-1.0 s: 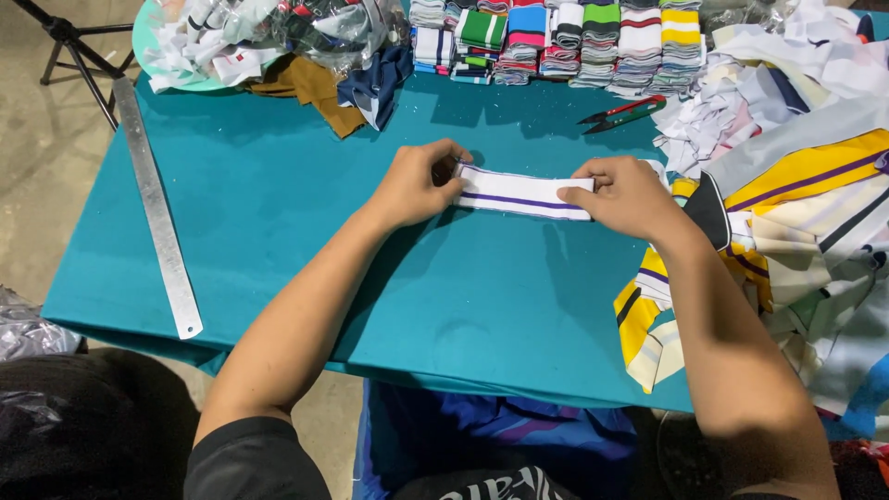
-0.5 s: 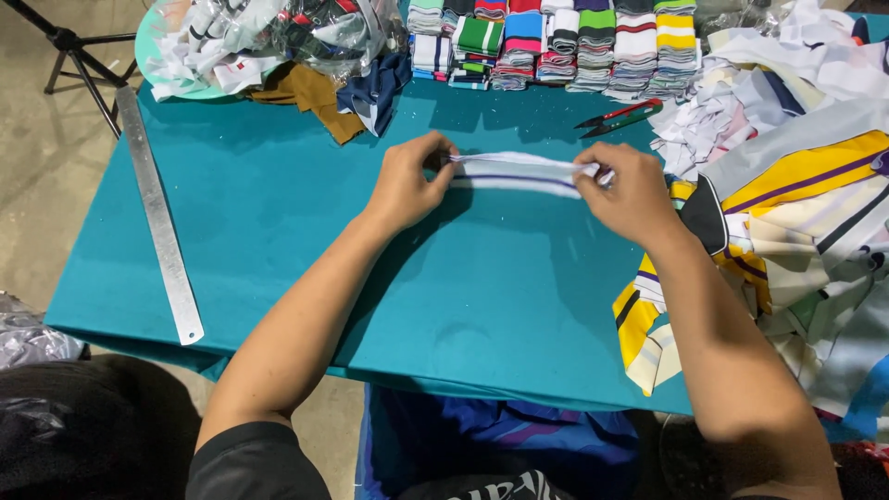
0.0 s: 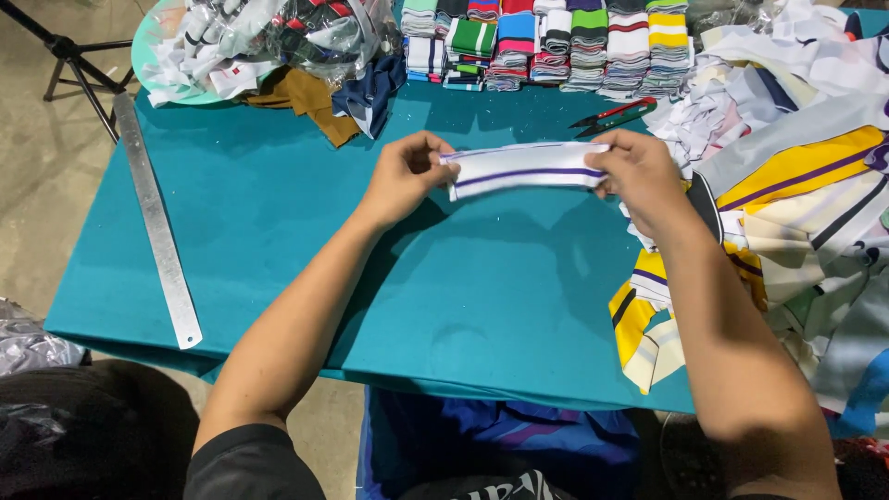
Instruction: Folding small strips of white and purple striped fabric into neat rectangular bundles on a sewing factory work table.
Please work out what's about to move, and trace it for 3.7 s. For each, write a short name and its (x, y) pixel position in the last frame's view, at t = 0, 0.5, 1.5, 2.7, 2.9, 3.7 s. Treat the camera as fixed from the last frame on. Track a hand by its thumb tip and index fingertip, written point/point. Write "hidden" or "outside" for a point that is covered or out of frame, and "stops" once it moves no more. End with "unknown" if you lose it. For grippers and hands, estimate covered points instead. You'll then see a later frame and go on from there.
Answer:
white fabric strip with purple stripe: (525, 168) (503, 202) stops
left hand: (458, 170)/(457, 159) (481, 193)/(485, 193) (491, 193)/(504, 192) (485, 204)/(487, 197) stops
right hand: (588, 158)/(584, 151) (521, 193)/(522, 185) (533, 192)/(515, 188) (520, 209)/(504, 189) (512, 214)/(500, 194) (516, 208)/(516, 203)

